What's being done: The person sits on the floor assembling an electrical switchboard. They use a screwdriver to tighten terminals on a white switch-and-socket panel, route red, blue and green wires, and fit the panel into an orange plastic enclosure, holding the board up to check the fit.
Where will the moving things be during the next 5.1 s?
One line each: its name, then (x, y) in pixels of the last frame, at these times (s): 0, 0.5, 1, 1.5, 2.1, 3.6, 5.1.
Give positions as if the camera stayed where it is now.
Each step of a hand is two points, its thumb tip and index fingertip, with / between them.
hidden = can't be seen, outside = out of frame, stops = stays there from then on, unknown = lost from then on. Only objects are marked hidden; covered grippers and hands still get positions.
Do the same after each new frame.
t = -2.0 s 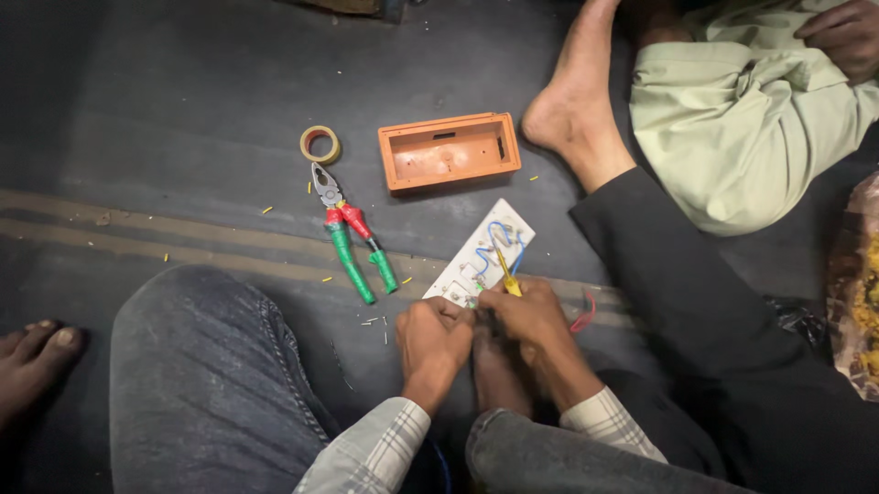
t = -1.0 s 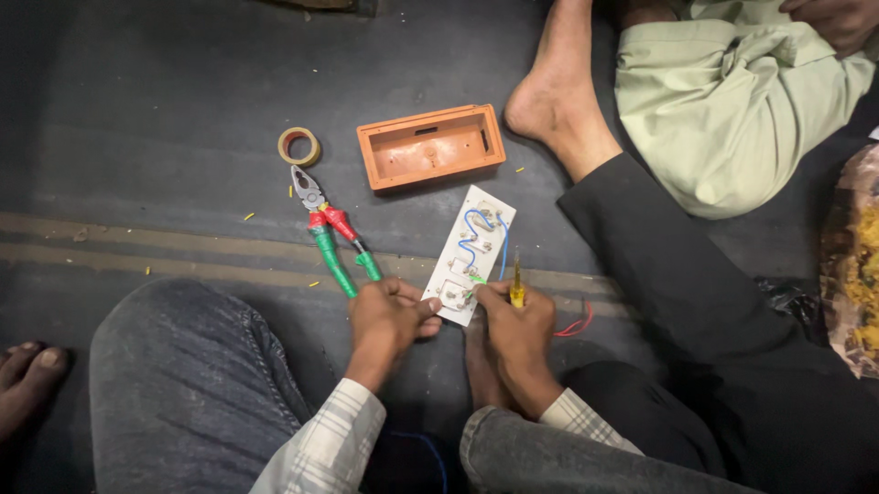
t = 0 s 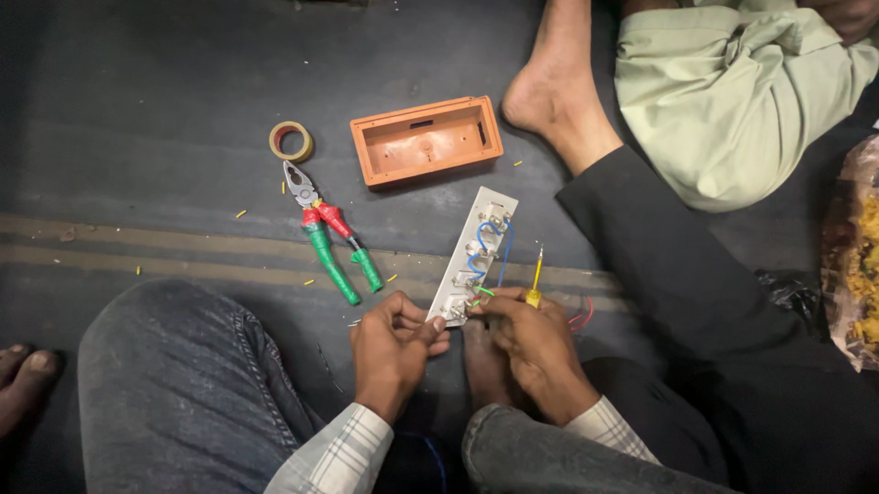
white switch-and-socket panel: (472, 257) (460, 255) (462, 258) (453, 258) (447, 256) (454, 256) (459, 258)
yellow screwdriver: (534, 290) (517, 298) (513, 289) (514, 308) (509, 299) (507, 301) (505, 290)
right hand: (487, 301)/(487, 295) (475, 306)/(477, 303) (472, 318)/(479, 303) (471, 310)/(472, 304) (464, 303)/(470, 294) (471, 308)/(468, 312) (473, 307)/(477, 309)

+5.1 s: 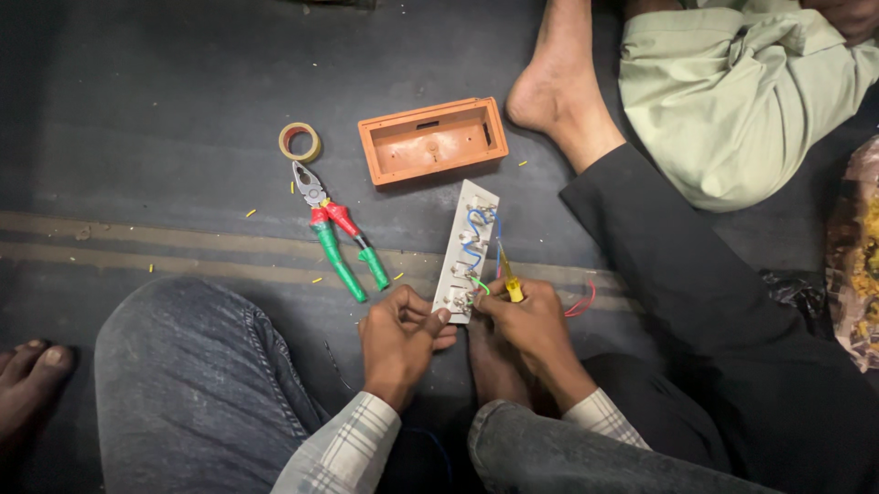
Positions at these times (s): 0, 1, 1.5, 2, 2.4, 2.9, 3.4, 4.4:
yellow screwdriver: (511, 283) (503, 285) (502, 289) (539, 323) (520, 320) stops
red wire: (577, 306) (583, 312) (587, 317) (520, 294) stops
right hand: (479, 299)/(483, 301) (477, 308)/(483, 307) (473, 309)/(480, 308) (530, 328)/(533, 311) (519, 327)/(520, 309) (516, 318)/(514, 304) (517, 317)/(514, 305) (507, 320)/(515, 311)

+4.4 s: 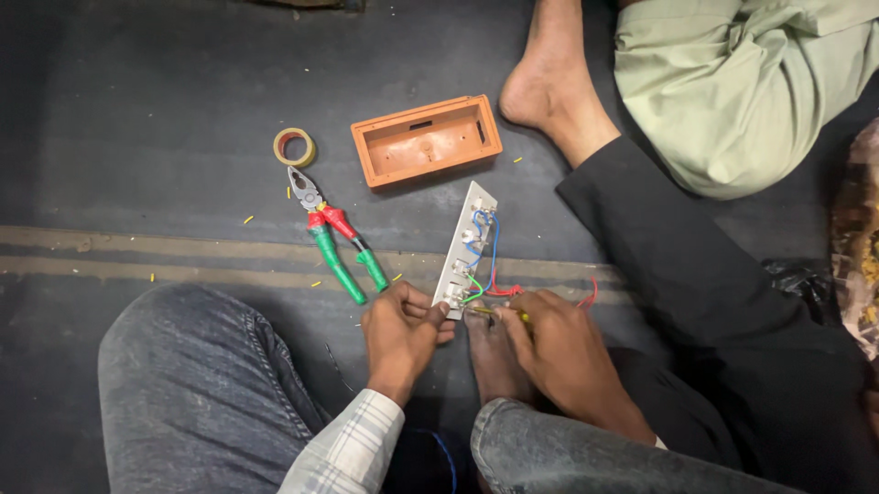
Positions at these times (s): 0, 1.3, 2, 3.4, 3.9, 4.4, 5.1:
right hand: (502, 317)/(509, 307) (491, 318)/(507, 318) (499, 324)/(506, 318) (496, 330)/(510, 315) (498, 327)/(510, 320) (499, 329)/(511, 319) (498, 335)/(511, 324)

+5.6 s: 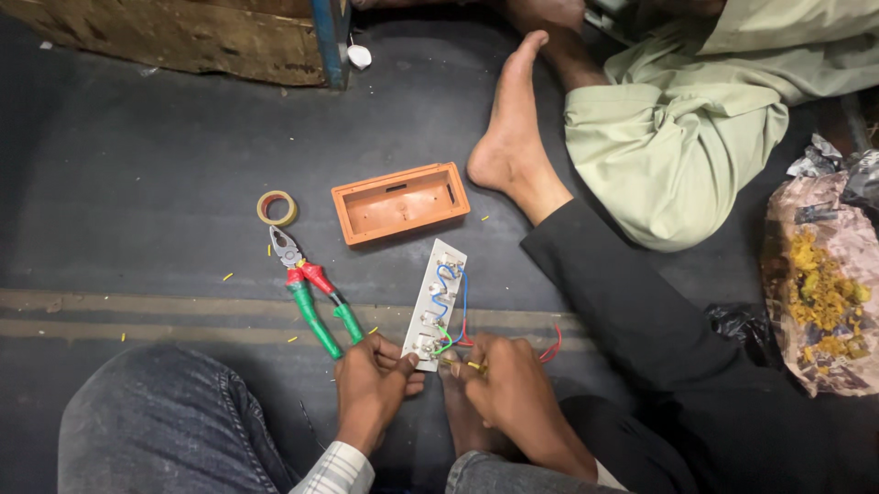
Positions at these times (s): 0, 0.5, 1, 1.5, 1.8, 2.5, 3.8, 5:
yellow screwdriver: (470, 364) (467, 370) (463, 367) (473, 364) (472, 369) (482, 326) (477, 330) (466, 317)
red wire: (467, 343) (467, 343) (467, 343) (467, 343) (467, 343) (467, 343) (540, 373) (538, 364)
left hand: (412, 357)/(406, 360) (412, 357)/(405, 358) (411, 355)/(404, 356) (412, 357)/(405, 359) (411, 355)/(405, 357) (401, 351)/(390, 354) (393, 349)/(381, 345) (390, 348)/(379, 339)
right hand: (458, 367)/(477, 372) (450, 374)/(468, 365) (464, 379)/(470, 364) (456, 369)/(479, 372) (454, 374)/(469, 373) (463, 345)/(481, 331) (454, 330)/(454, 319) (452, 322)/(450, 310)

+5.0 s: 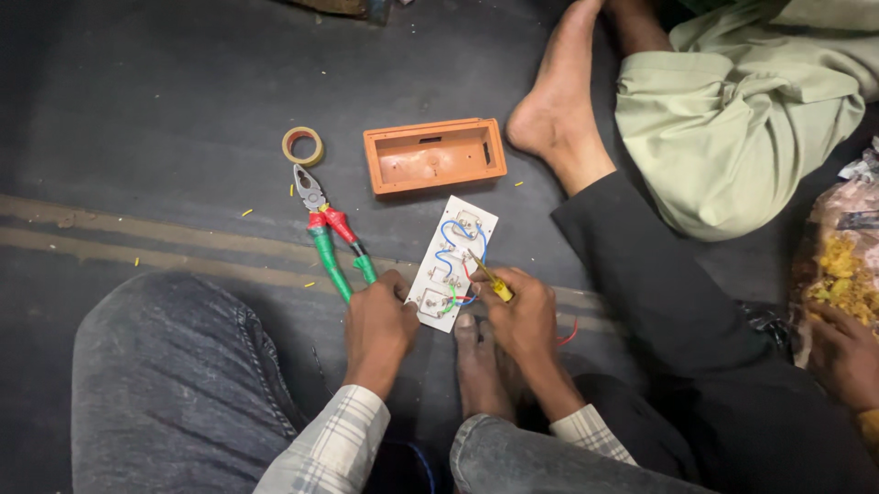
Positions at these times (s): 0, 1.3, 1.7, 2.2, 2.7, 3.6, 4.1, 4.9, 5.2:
yellow screwdriver: (494, 281) (516, 269) (513, 266) (511, 264) (502, 251) (500, 250) (525, 282) (480, 283) (480, 283)
red wire: (566, 338) (488, 290) (488, 290) (488, 290) (488, 290) (488, 290) (488, 290) (558, 276) (561, 279)
right hand: (479, 286)/(478, 273) (508, 277)/(518, 260) (495, 259)/(504, 252) (493, 252)/(507, 258) (494, 259)/(494, 241) (495, 254)/(504, 247) (511, 285)/(529, 268) (483, 288)/(478, 269) (484, 287)/(479, 266)

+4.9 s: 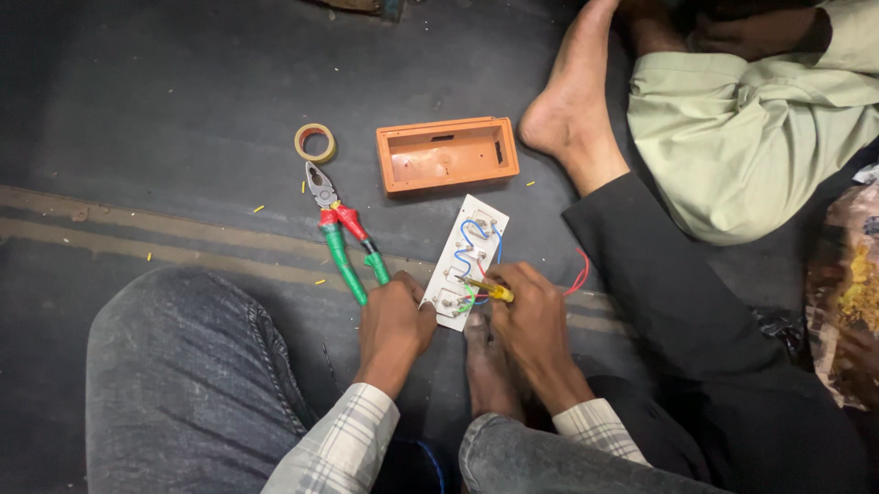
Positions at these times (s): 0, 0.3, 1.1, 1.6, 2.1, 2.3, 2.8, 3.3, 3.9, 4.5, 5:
yellow screwdriver: (493, 288) (493, 287) (489, 278) (491, 272) (482, 267) (485, 265) (504, 257) (504, 261) (500, 260) (498, 261) (531, 259)
red wire: (575, 283) (579, 286) (575, 276) (570, 269) (552, 248) (553, 247) (555, 246) (557, 243) (552, 242) (548, 243) (498, 260)
left hand: (427, 307)/(416, 299) (427, 305)/(416, 298) (428, 303)/(417, 297) (429, 303)/(417, 296) (426, 304)/(416, 295) (425, 304)/(415, 298) (426, 304)/(415, 298) (428, 303)/(416, 297) (476, 269)/(432, 193) (468, 256)/(441, 215) (470, 257)/(444, 214)
right hand: (496, 293)/(491, 273) (497, 292)/(492, 271) (492, 286)/(491, 265) (490, 277)/(490, 263) (482, 275)/(481, 255) (476, 265)/(481, 253) (475, 264)/(490, 255) (485, 274)/(495, 252) (481, 266)/(486, 254) (476, 268)/(484, 251) (524, 266)/(528, 251)

